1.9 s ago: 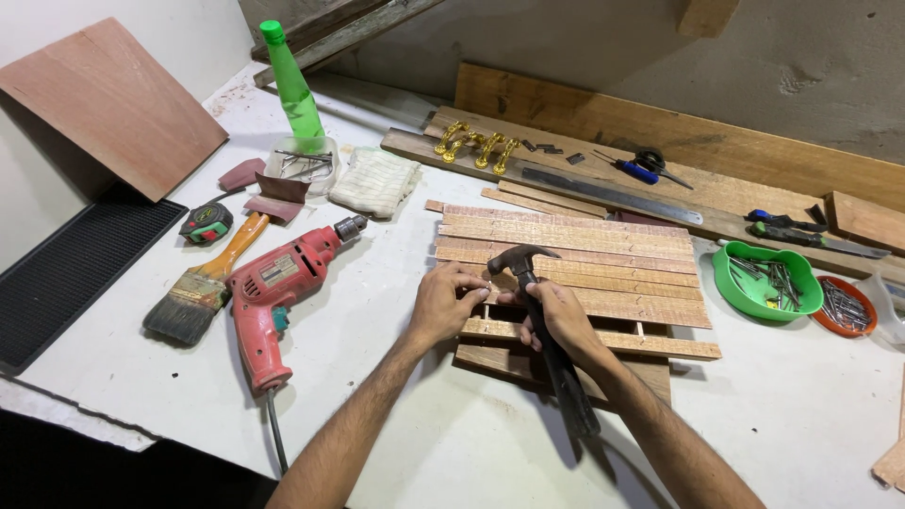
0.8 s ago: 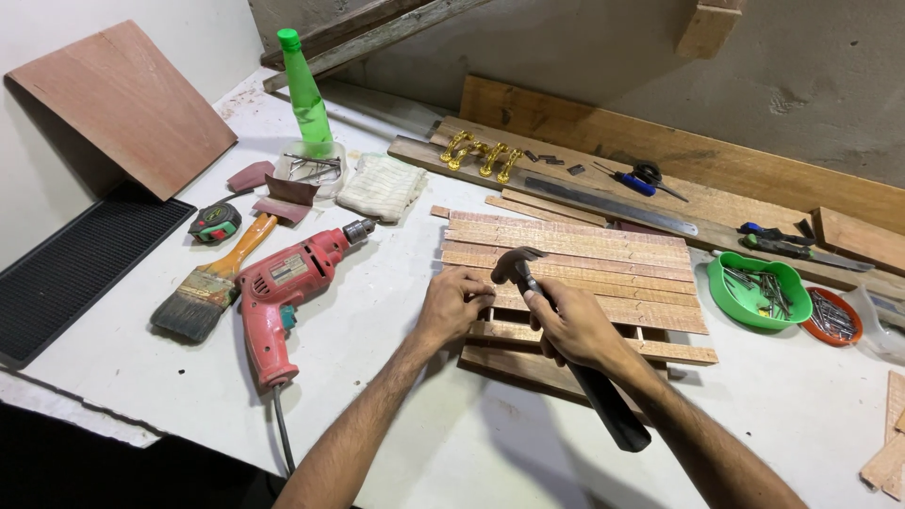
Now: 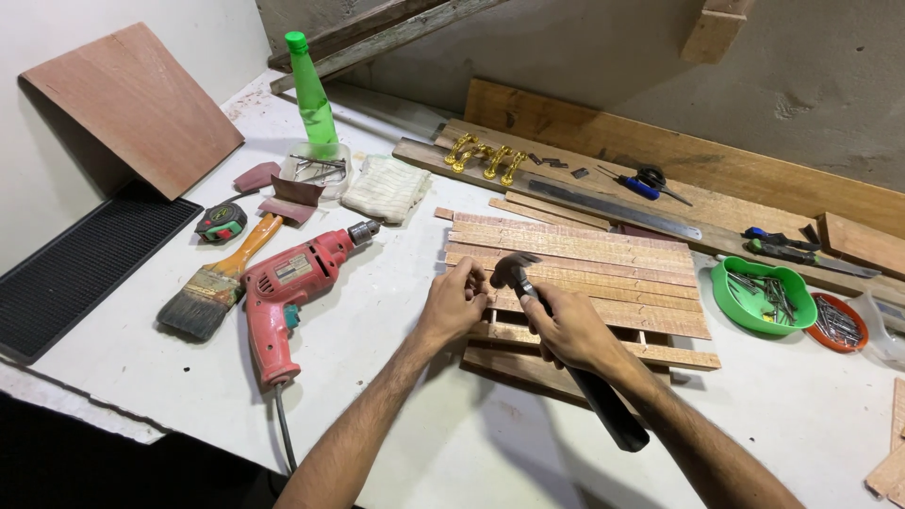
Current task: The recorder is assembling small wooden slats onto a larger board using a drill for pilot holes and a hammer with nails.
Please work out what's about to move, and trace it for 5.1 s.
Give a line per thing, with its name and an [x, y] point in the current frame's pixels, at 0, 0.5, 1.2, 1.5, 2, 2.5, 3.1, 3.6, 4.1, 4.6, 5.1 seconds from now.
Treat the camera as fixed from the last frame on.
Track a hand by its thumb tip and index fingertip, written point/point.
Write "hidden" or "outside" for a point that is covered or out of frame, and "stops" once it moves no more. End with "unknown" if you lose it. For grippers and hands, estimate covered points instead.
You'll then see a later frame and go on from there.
claw hammer with black handle: [571, 352] [574, 356] [569, 352] [570, 353] [589, 351] [674, 386] [730, 430] [731, 446] [728, 443] [749, 408] [749, 408]
left hand: [480, 292]/[480, 280] [482, 292]/[481, 282] [483, 294]/[483, 284] [482, 292]/[483, 284] [489, 294]/[495, 287] [610, 360]/[597, 338] [604, 362]/[599, 335] [644, 378]/[637, 356] [641, 374]/[637, 355] [584, 341]/[583, 320] [410, 289]/[407, 278]
right hand: [525, 300]/[530, 316] [526, 306]/[529, 318] [524, 303]/[521, 303] [524, 304]/[525, 312] [554, 303]/[555, 312] [662, 333]/[675, 327] [739, 379]/[756, 381] [743, 395]/[770, 396] [744, 387]/[776, 376] [604, 319]/[610, 302] [433, 294]/[434, 283]

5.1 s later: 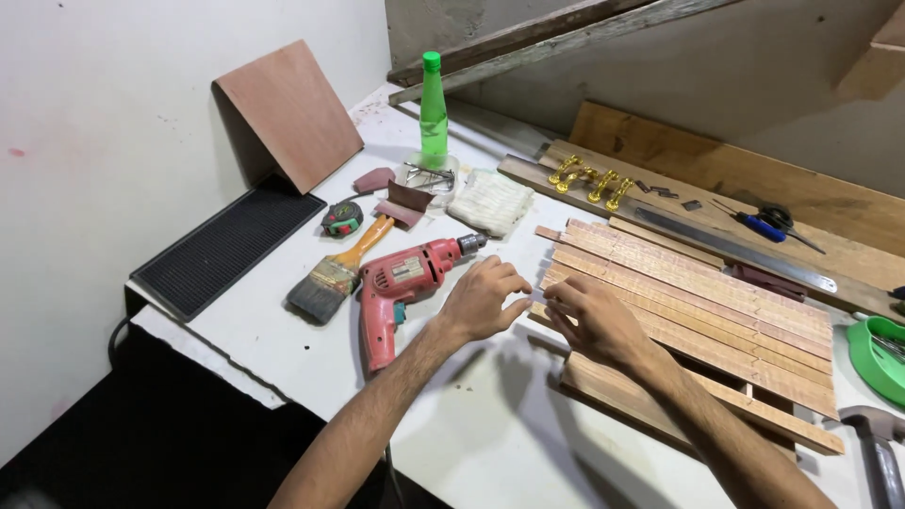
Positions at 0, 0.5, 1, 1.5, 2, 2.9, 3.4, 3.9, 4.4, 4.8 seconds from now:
thin reddish wooden slat: [676, 280] [676, 280] [690, 273] [670, 272] [672, 271] [687, 354] [688, 382] [688, 375] [684, 373] [681, 367]
left hand: [529, 306]/[525, 295] [628, 322]/[630, 310] [680, 248]/[681, 246] [660, 258]/[666, 252] [661, 264]/[662, 252] [692, 351]/[693, 348] [689, 383]/[692, 373] [689, 385]/[686, 377] [646, 327]/[645, 324] [571, 311]/[551, 277]
right hand: [548, 313]/[549, 302] [654, 328]/[658, 315] [739, 272]/[737, 270] [693, 265]/[686, 256] [693, 273]/[689, 261] [745, 372]/[734, 357] [744, 409]/[737, 396] [733, 399]/[730, 392] [711, 386]/[710, 375] [638, 363]/[637, 353]

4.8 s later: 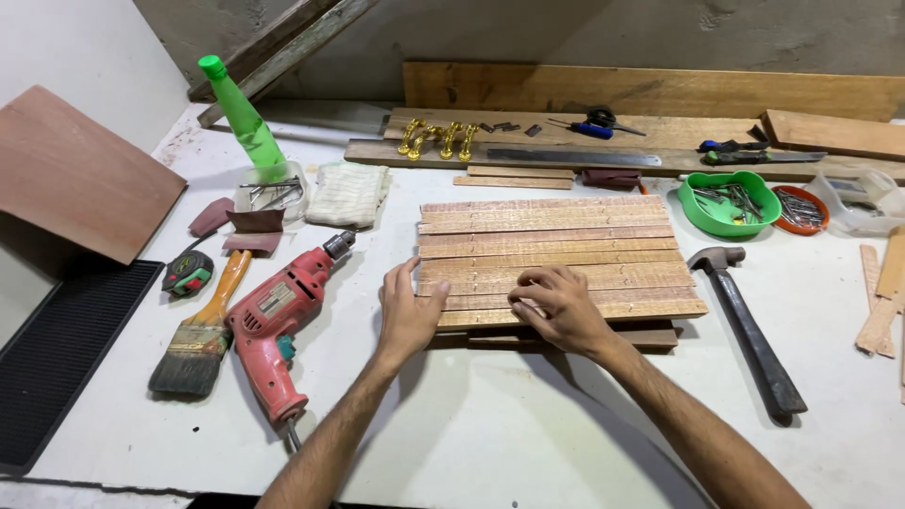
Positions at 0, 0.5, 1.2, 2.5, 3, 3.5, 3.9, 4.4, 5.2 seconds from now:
thin reddish wooden slat: [554, 298] [539, 298] [522, 311] [524, 302] [517, 305] stops
left hand: [442, 285]/[415, 257] [585, 292]/[584, 267] [653, 329]/[657, 282] [603, 304]/[610, 289] [606, 301]/[612, 289] [708, 264]/[715, 254] [810, 235]/[822, 224] [821, 223]/[813, 216] [837, 213]/[835, 200]
right hand: [516, 311]/[514, 301] [606, 278]/[605, 270] [698, 302]/[686, 311] [697, 305]/[696, 296] [707, 304]/[706, 296] [788, 278]/[787, 276] [847, 236]/[843, 230] [830, 226]/[837, 228] [840, 210]/[830, 213]

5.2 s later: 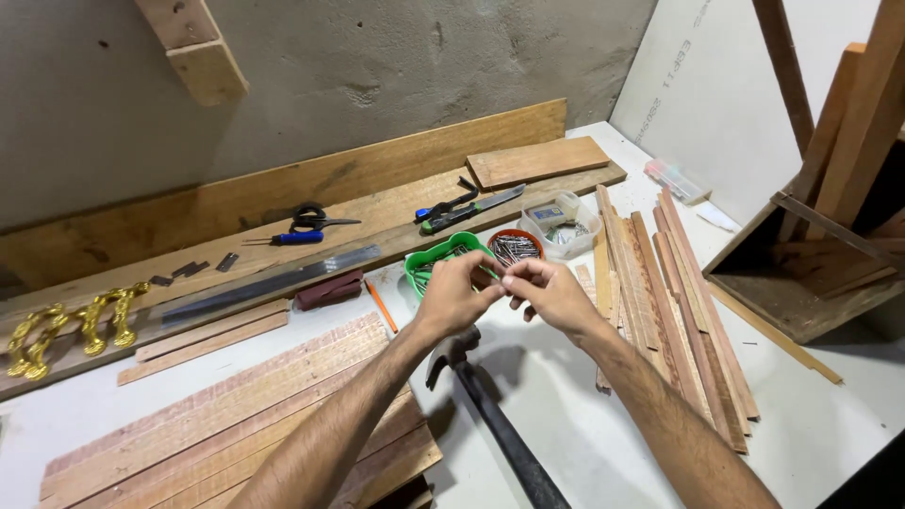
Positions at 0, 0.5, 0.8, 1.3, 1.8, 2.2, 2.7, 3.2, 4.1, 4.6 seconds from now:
claw hammer with black handle: [498, 424] [496, 425] [497, 422] [453, 506] outside outside outside outside outside outside
small steel nail: [496, 279] [377, 405] [314, 488] [326, 498] [333, 495] [333, 501] [335, 495] [333, 498] [329, 504] [331, 506]
left hand: [502, 291]/[498, 275] [378, 409]/[379, 395] [314, 499]/[318, 485] [325, 507]/[323, 497] [331, 506]/[328, 495] outside/[327, 497] [328, 507]/[326, 494] [329, 508]/[326, 493] outside/[324, 501] outside/[324, 501]
right hand: [507, 282]/[504, 284] [467, 433]/[494, 407] [469, 426]/[490, 410] [422, 494]/[420, 507] outside outside outside outside outside outside

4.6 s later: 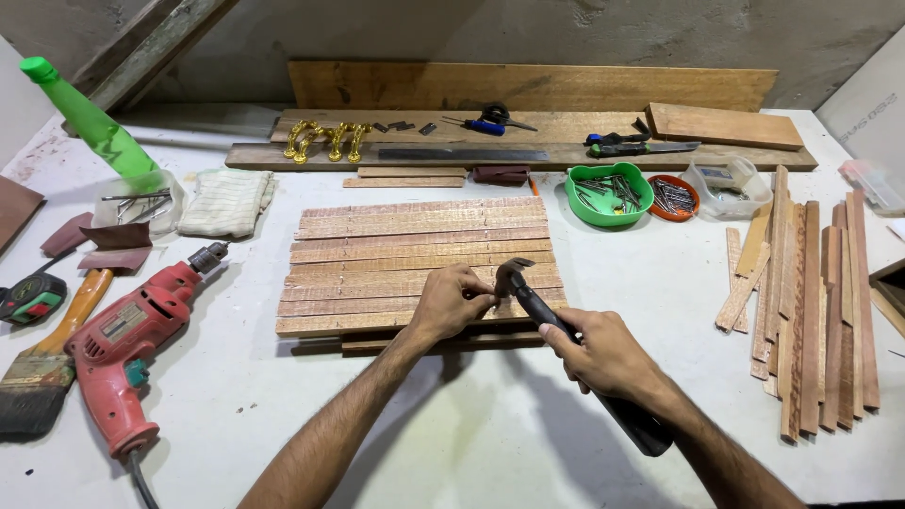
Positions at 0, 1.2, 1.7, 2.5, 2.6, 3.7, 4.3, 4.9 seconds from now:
claw hammer with black handle: [583, 353] [610, 325] [618, 312] stops
slatted wooden panel: [423, 264] [423, 264] [424, 273] [410, 261] [410, 257] [424, 249] [440, 246] [424, 260]
left hand: [493, 298]/[491, 291] [492, 283]/[493, 278] [505, 340]/[503, 304] [504, 296]/[491, 267] [487, 296]/[473, 258] [298, 300]/[295, 316] [310, 303]/[293, 305] [460, 264]/[449, 254]
right hand: [543, 329]/[543, 334] [588, 309]/[598, 295] [603, 304]/[620, 291] [585, 295]/[605, 270] [539, 290]/[556, 247] [507, 291]/[497, 248] [518, 288]/[512, 252] [551, 278]/[554, 247]

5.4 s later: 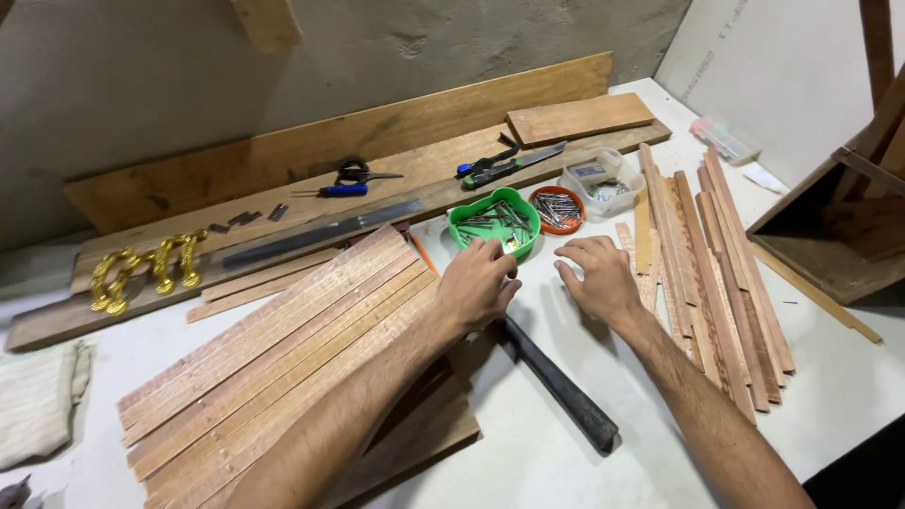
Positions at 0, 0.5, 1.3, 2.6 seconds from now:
claw hammer with black handle: [540, 365] [540, 365] [540, 365] [548, 345]
left hand: [517, 284]/[509, 276] [568, 215]/[563, 200] [558, 207]/[560, 189] [383, 332]/[381, 324]
right hand: [558, 267]/[558, 255] [579, 207]/[576, 199] [577, 208]/[572, 195] [510, 337]/[528, 320]

